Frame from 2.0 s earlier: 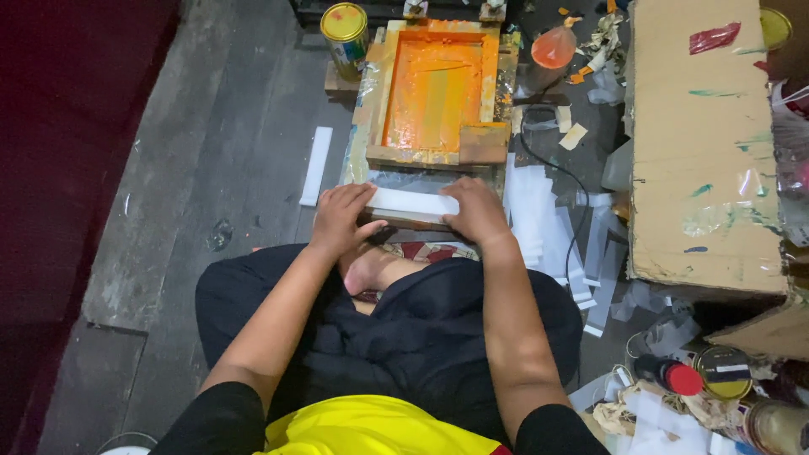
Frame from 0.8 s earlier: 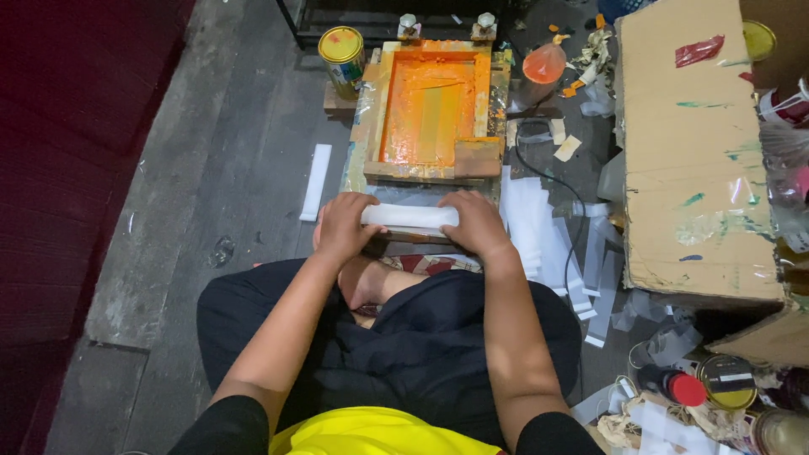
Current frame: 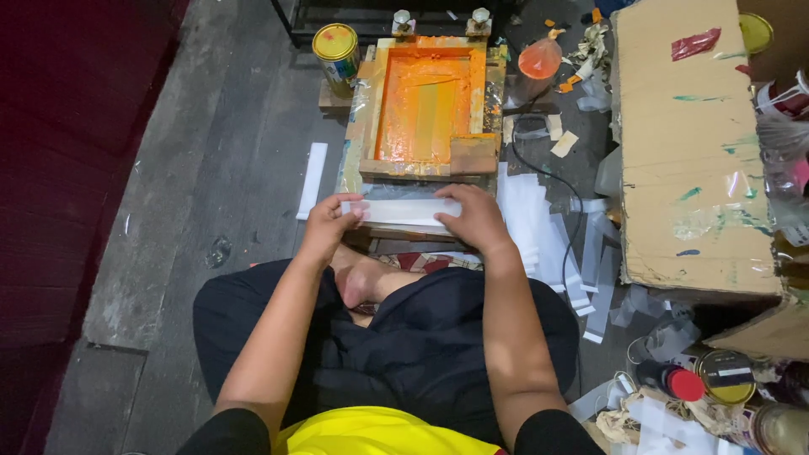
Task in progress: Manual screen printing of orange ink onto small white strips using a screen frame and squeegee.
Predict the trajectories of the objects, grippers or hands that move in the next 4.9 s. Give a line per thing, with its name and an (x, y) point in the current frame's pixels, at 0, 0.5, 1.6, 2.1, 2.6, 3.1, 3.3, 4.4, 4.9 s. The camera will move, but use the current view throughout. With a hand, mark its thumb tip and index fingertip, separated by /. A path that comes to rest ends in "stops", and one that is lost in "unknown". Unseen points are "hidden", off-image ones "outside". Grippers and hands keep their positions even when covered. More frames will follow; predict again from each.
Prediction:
translucent white strip: (401, 210) (420, 194) (392, 200) (403, 204) (416, 205) (414, 217) (416, 220) (406, 222) (399, 213)
left hand: (360, 214)/(360, 196) (352, 202)/(337, 215) (337, 199)/(335, 201) (344, 213)/(343, 201) (366, 217)/(365, 206) (367, 217)/(350, 203) (363, 217)/(352, 193) (386, 213)/(379, 180) (347, 206)/(344, 175)
right hand: (441, 219)/(438, 197) (449, 200)/(435, 184) (454, 192)/(448, 186) (465, 195)/(461, 198) (468, 192)/(484, 169) (427, 207)/(421, 198) (421, 209)/(405, 198) (420, 209)/(409, 179) (445, 195)/(429, 167)

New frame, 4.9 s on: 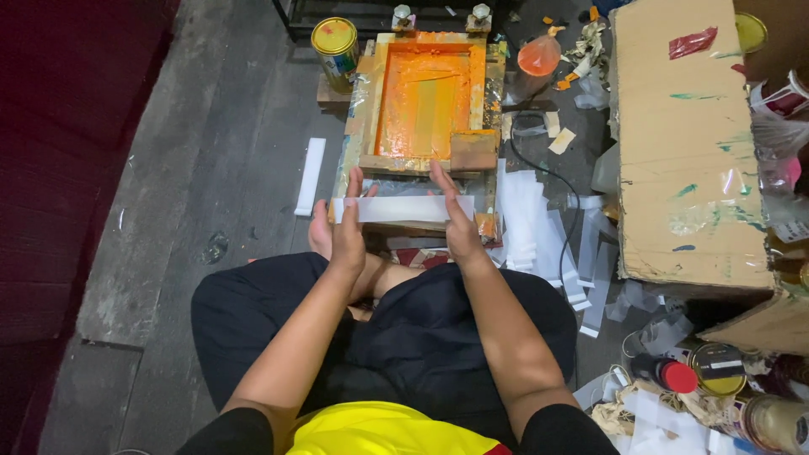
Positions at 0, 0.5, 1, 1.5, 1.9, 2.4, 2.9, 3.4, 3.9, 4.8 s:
translucent white strip: (403, 209) (406, 199) (405, 201) (441, 201) (435, 228) (411, 231) (401, 229) (405, 197) (416, 165) (413, 158)
wooden screen frame with orange ink: (426, 102) (426, 102) (426, 102) (426, 102) (426, 102) (426, 102) (427, 91) (418, 60) (422, 56) (424, 64)
wooden squeegee: (474, 150) (474, 150) (474, 150) (474, 150) (474, 150) (474, 150) (475, 136) (473, 83) (476, 73) (478, 77)
left hand: (351, 201)/(347, 170) (348, 193)/(360, 177) (348, 195)/(351, 194) (404, 242)/(398, 227) (436, 286)/(437, 271) (411, 281)/(410, 260) (399, 273)/(401, 257) (404, 231)/(406, 214) (409, 183)/(405, 164) (437, 197)/(426, 174)
right hand: (450, 190)/(433, 162) (448, 186)/(438, 195) (447, 208)/(448, 208) (470, 177)/(473, 181) (436, 187)/(439, 188) (446, 178)/(453, 132) (450, 181)/(446, 147) (445, 136)/(456, 113) stops

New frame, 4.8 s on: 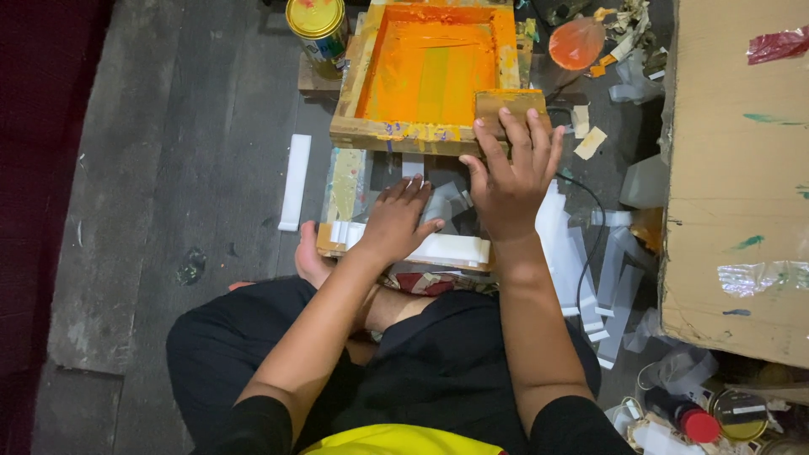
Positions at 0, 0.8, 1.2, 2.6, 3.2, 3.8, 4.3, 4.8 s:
wooden screen frame with orange ink: (430, 71) (432, 71) (432, 71) (431, 94) stops
wooden squeegee: (509, 112) (512, 111) (511, 112) (494, 160) (492, 166) (489, 181) (481, 172) (446, 92)
left hand: (441, 220)/(428, 185) (442, 225)/(422, 193) (439, 225)/(424, 194) (363, 171)/(348, 139) (368, 171)/(352, 135) (371, 170)/(354, 133) (371, 167)/(353, 130) (375, 174)/(357, 135)
right hand: (459, 150)/(474, 123) (459, 151)/(475, 122) (461, 150)/(475, 122) (457, 188)/(463, 143) (461, 201)/(466, 135) (470, 188)/(464, 151) (477, 175)/(466, 149) (442, 108)/(431, 84)

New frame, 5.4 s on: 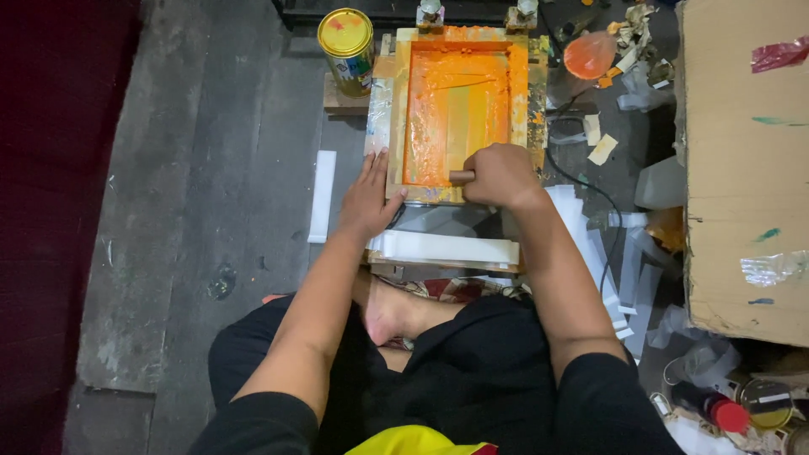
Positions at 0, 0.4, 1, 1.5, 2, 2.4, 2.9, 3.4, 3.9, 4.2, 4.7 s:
wooden squeegee: (479, 176) (481, 141) (477, 154) (477, 134) (476, 146) (476, 146) (475, 131) (471, 163) (467, 119) (467, 147) (470, 119)
right hand: (478, 182)/(480, 185) (471, 155)/(464, 142) (473, 170)/(461, 146) (473, 146)/(464, 127) (472, 159)/(458, 128) (475, 160)/(465, 151) (469, 144)/(452, 120) (476, 171)/(463, 165) (459, 132)/(445, 105) (464, 162)/(444, 132) (458, 125)/(464, 127)

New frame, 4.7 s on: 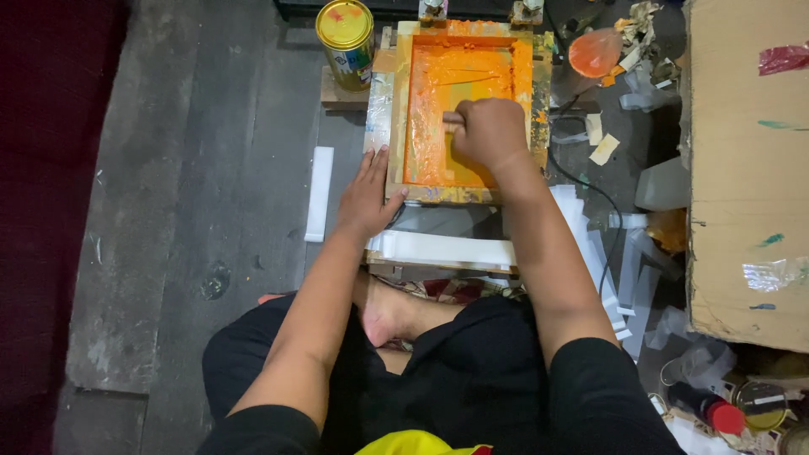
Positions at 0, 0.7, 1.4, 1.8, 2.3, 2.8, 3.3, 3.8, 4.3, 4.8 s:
wooden squeegee: (471, 119) (465, 173) (465, 143) (467, 127) (458, 125) (455, 125) (458, 126) (462, 186) (536, 175) (532, 182)
right hand: (460, 125)/(466, 127) (455, 177)/(462, 179) (454, 163)/(452, 129) (451, 142)/(455, 128) (452, 141)/(449, 112) (448, 152)/(446, 107) (452, 137)/(458, 129) (461, 197)/(458, 189) (522, 191)/(513, 156) (491, 213)/(499, 163)

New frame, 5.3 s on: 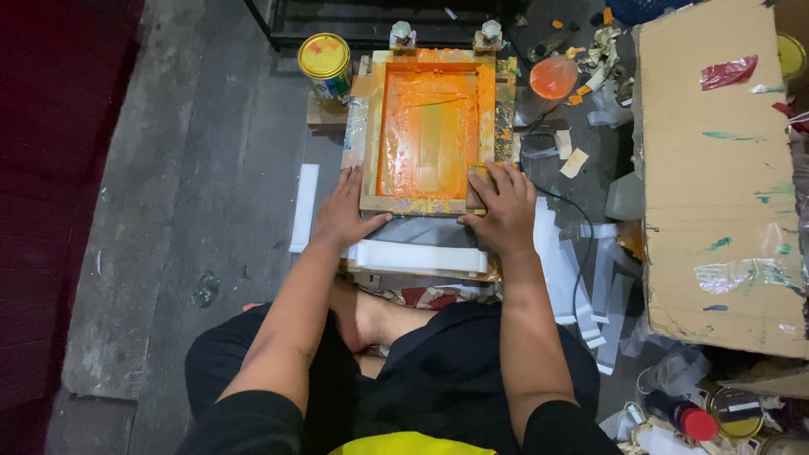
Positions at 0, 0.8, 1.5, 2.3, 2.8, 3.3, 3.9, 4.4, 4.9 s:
translucent white strip: hidden (416, 196) (417, 200) (387, 259) (384, 273) (420, 287) (454, 295) (421, 277) (384, 276)
wooden screen frame with orange ink: (429, 131) (430, 113) (429, 115) (428, 130) (427, 137) stops
wooden squeegee: (493, 188) (507, 143) (505, 147) (496, 183) stops
left hand: (391, 216)/(361, 165) (387, 196)/(374, 188) (406, 220)/(406, 220) (334, 299)/(339, 286) (326, 313)/(327, 300) (364, 318)/(363, 309) (397, 312)/(394, 304) (349, 297)/(349, 301) (322, 297)/(313, 310)
right hand: (461, 218)/(465, 175) (466, 176)/(488, 151) (463, 180)/(486, 152) (460, 208)/(463, 166) (419, 300)/(429, 249) (394, 317)/(389, 267) (411, 299)/(392, 287) (428, 277)/(409, 265) (446, 271)/(427, 249)

